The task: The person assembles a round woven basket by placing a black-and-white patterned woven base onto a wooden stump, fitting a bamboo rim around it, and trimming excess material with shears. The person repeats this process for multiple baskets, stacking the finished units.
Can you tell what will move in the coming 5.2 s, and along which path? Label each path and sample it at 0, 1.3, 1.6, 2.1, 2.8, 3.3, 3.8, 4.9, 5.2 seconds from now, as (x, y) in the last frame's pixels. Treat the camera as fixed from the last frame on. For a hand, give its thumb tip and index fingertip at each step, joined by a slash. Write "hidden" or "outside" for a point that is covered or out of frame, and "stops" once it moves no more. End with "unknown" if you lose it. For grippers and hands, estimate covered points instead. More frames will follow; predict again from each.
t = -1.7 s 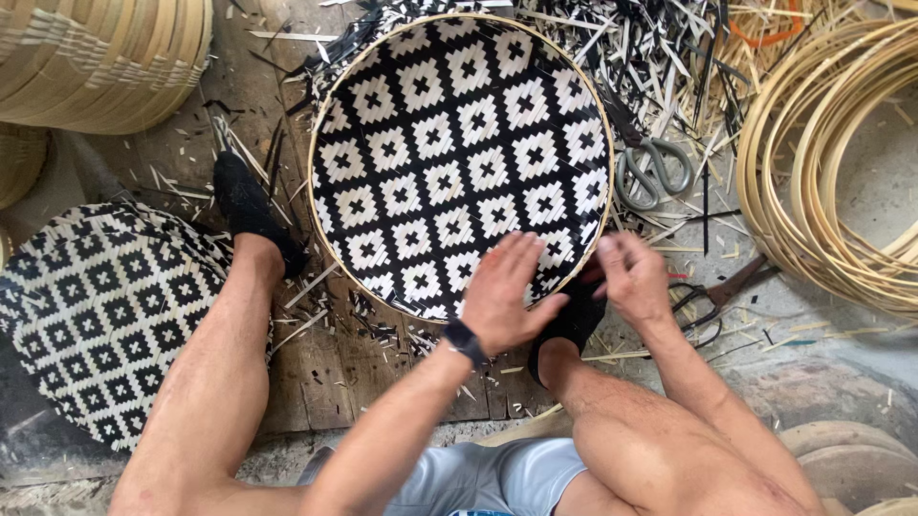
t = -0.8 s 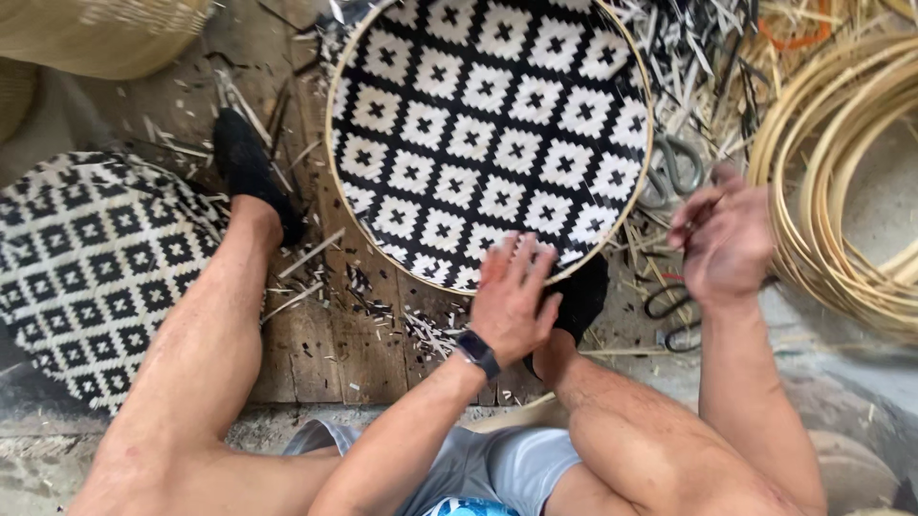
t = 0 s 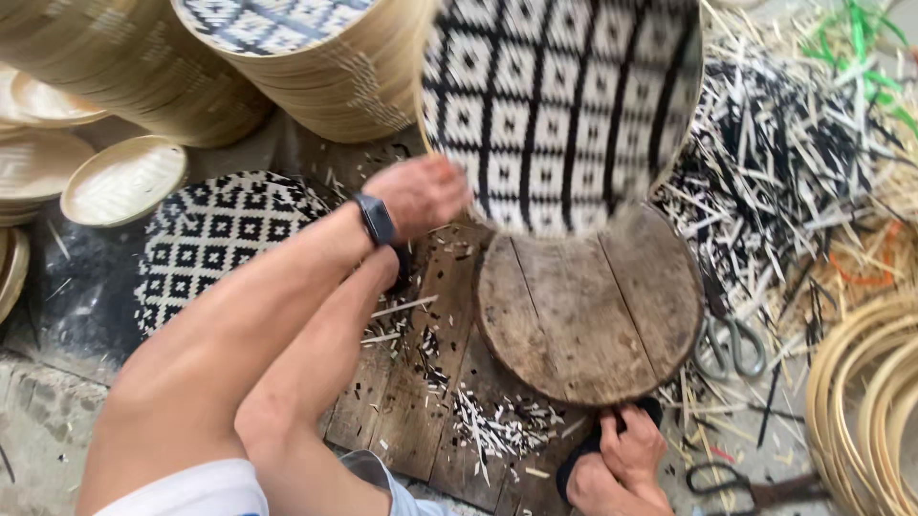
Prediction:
rimmed black-and-white woven basket tray: (556, 93) outside outside stops
round black-and-white woven mat: (232, 258) (232, 258) (232, 258) (235, 314) (94, 354) (578, 292) (590, 300) (616, 307) (627, 311)
left hand: (448, 194)/(460, 189) (302, 53)/(317, 31) (308, 162)/(271, 104) (326, 393)/(289, 353) (186, 447)/(189, 409) (533, 359)/(550, 329) (455, 288)/(451, 277) (524, 412)/(526, 406) (522, 409)/(525, 400)
right hand: (607, 410)/(614, 405) (591, 396)/(590, 383) (652, 392)/(643, 380) (584, 419)/(575, 449) (645, 382)/(632, 389) (683, 358)/(687, 347) (684, 345)/(695, 333) outside outside

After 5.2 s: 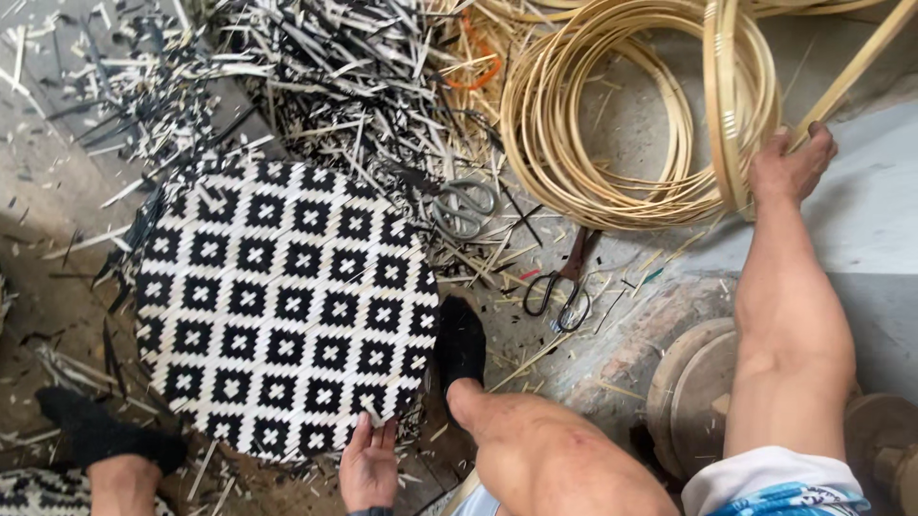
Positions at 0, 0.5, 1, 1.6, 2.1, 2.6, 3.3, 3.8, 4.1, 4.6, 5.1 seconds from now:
round black-and-white woven mat: (287, 308) (257, 323) stops
thin bamboo rim strip: (853, 72) (871, 65) (912, 31) (396, 417) outside (360, 490) outside (282, 512) (86, 375) (147, 429) outside
left hand: (361, 422)/(360, 410) (404, 450)/(396, 442) (394, 462)/(393, 418) (52, 354)/(75, 333) outside outside outside outside outside outside (91, 508)/(185, 481)
right hand: (781, 139)/(818, 124) (775, 132)/(836, 118) outside (518, 96)/(551, 36) outside/(98, 510) outside outside/(210, 426) (138, 312)/(226, 291) (373, 144)/(336, 169) (250, 190)/(295, 177) (153, 466)/(231, 368)

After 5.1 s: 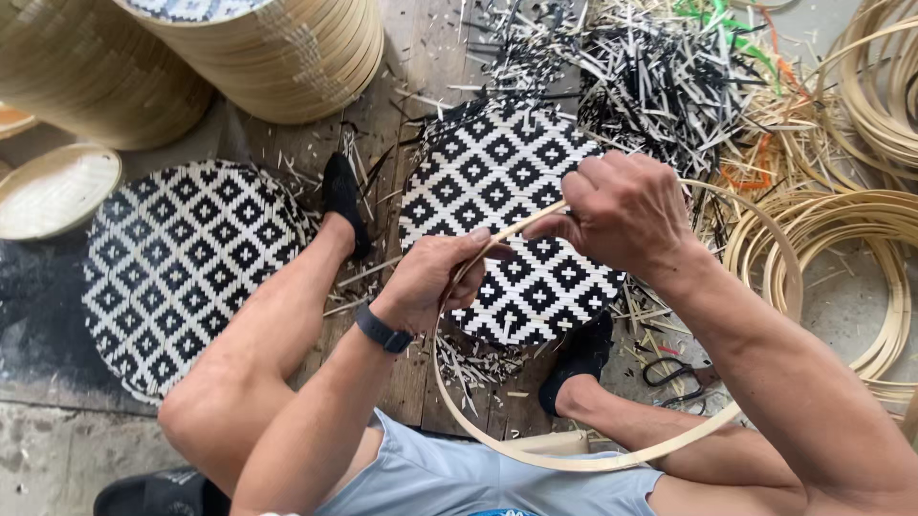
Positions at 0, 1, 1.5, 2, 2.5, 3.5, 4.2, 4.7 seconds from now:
thin bamboo rim strip: (617, 322) (586, 303) (618, 266) (620, 242) (577, 102) (516, 198) (513, 225) (514, 225)
left hand: (481, 226)/(510, 258) (448, 181)/(490, 254) (460, 190)/(465, 238) (449, 192)/(462, 237) (347, 141)/(365, 137) (367, 198)/(380, 211) (407, 226)/(399, 220) (411, 234)/(402, 227)
right hand: (527, 230)/(596, 216) (483, 239)/(561, 219) (646, 124)/(693, 159) (742, 106)/(746, 159) (742, 176)/(714, 169) (662, 189)/(639, 202) (614, 240)/(620, 231) (611, 238)/(619, 235)

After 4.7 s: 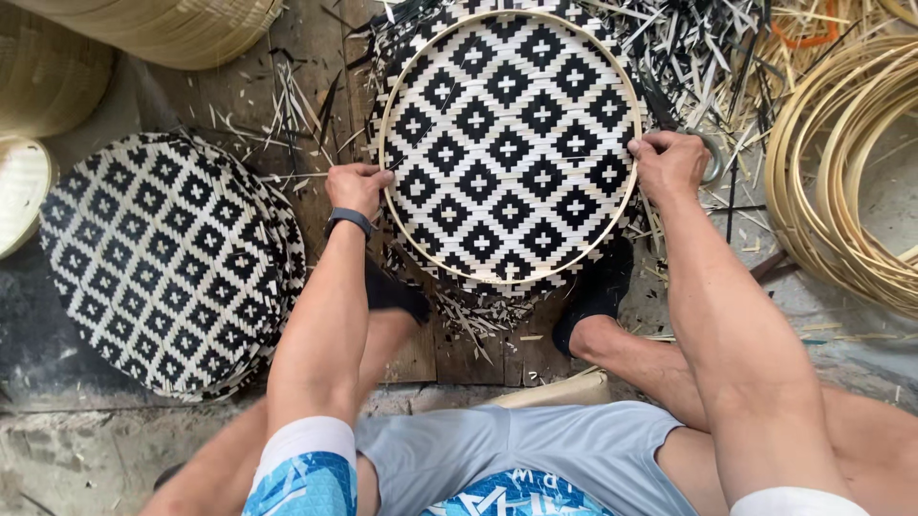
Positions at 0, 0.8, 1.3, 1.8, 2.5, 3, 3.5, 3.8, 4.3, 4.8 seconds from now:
round black-and-white woven mat: (509, 148) (509, 148) (518, 155) (516, 150) (521, 187) (515, 197) (527, 204) (514, 199) (519, 209) (522, 194)
thin bamboo rim strip: (509, 145) (511, 141) (516, 149) (514, 138) (522, 181) (517, 196) (528, 201) (517, 193) (521, 206) (521, 194)
right hand: (634, 144)/(644, 137) (636, 149)/(641, 144) (470, 293)/(466, 237) (469, 275)/(473, 233) (618, 73)/(610, 104) (615, 95)/(591, 114) (541, 6)/(540, 34) (445, 63)/(475, 88) (437, 90)/(489, 96) (470, 324)/(460, 276)

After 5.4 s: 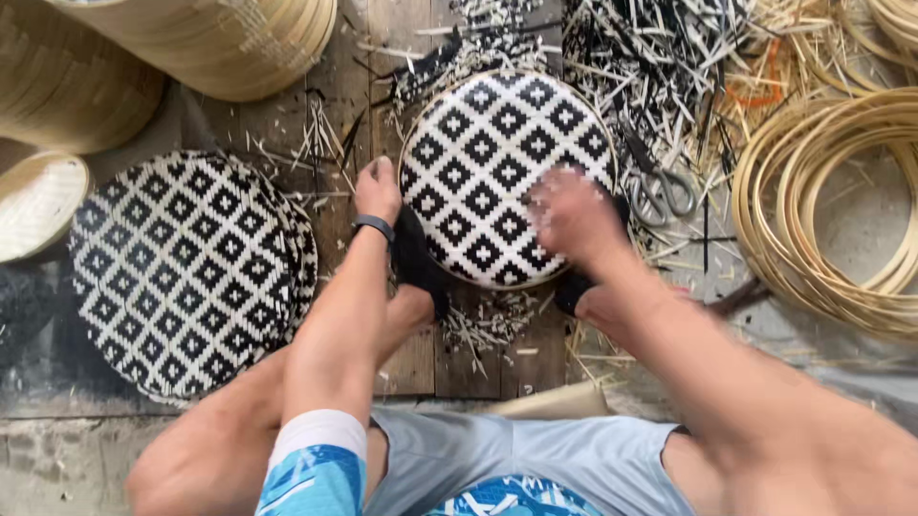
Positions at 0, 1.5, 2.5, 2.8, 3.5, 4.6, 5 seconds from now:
round black-and-white woven mat: (505, 178) (497, 285) (496, 316) (497, 311) (485, 303) stops
thin bamboo rim strip: (506, 178) (497, 291) hidden hidden hidden hidden hidden
gray-handled shears: (651, 178) (651, 178) (651, 178) (651, 178) (634, 198) (603, 214) (599, 210)
left hand: (384, 162)/(377, 170) (360, 161)/(381, 162) (467, 228)/(426, 195) (472, 217)/(434, 183) (465, 207)/(445, 160) (466, 202)/(447, 159) (464, 205)/(453, 152)
right hand: (530, 210)/(537, 195) (651, 150)/(624, 152) (500, 201)/(495, 152) (509, 208)/(520, 166) (615, 229)/(652, 212) (602, 223)/(625, 226) (597, 219)/(624, 230)

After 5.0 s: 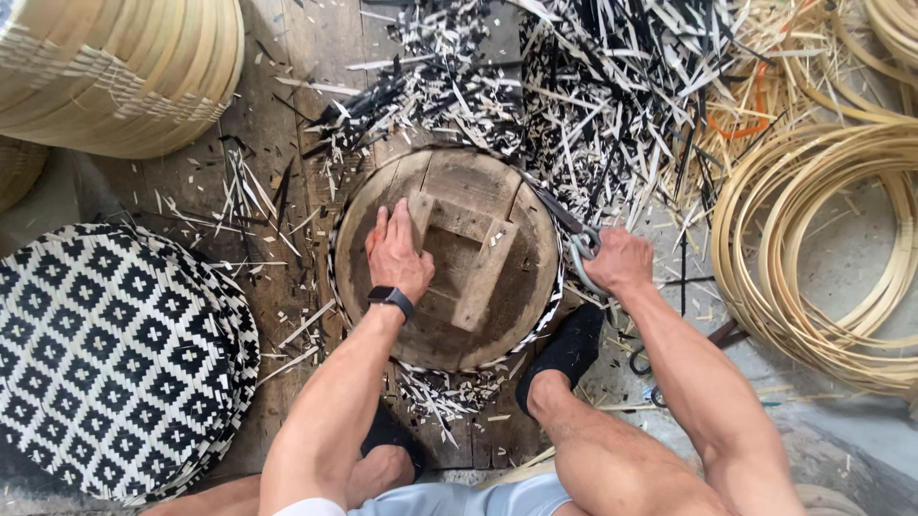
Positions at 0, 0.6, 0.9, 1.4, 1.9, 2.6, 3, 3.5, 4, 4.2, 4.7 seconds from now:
gray-handled shears: (579, 236) (583, 238) (563, 219) (566, 217) (570, 237) (563, 213) (556, 208) (550, 189) (564, 207) (584, 229) (566, 210)
left hand: (421, 256)/(402, 199) (433, 244)/(426, 190) (429, 247)/(429, 189) (429, 284)/(369, 261) (414, 280)/(371, 240) (406, 280)/(373, 226) (414, 269)/(392, 213) (416, 276)/(399, 212) (434, 293)/(358, 278) (418, 289)/(351, 256) (413, 282)/(353, 247)
right hand: (577, 249)/(607, 259) (584, 247)/(607, 249) (566, 235)/(593, 239) (571, 230)/(594, 219) (569, 249)/(595, 241) (576, 225)/(591, 222) (565, 229)/(588, 216) (560, 201)/(576, 187) (566, 224)/(586, 212) (588, 238)/(604, 245) (576, 226)/(591, 223)

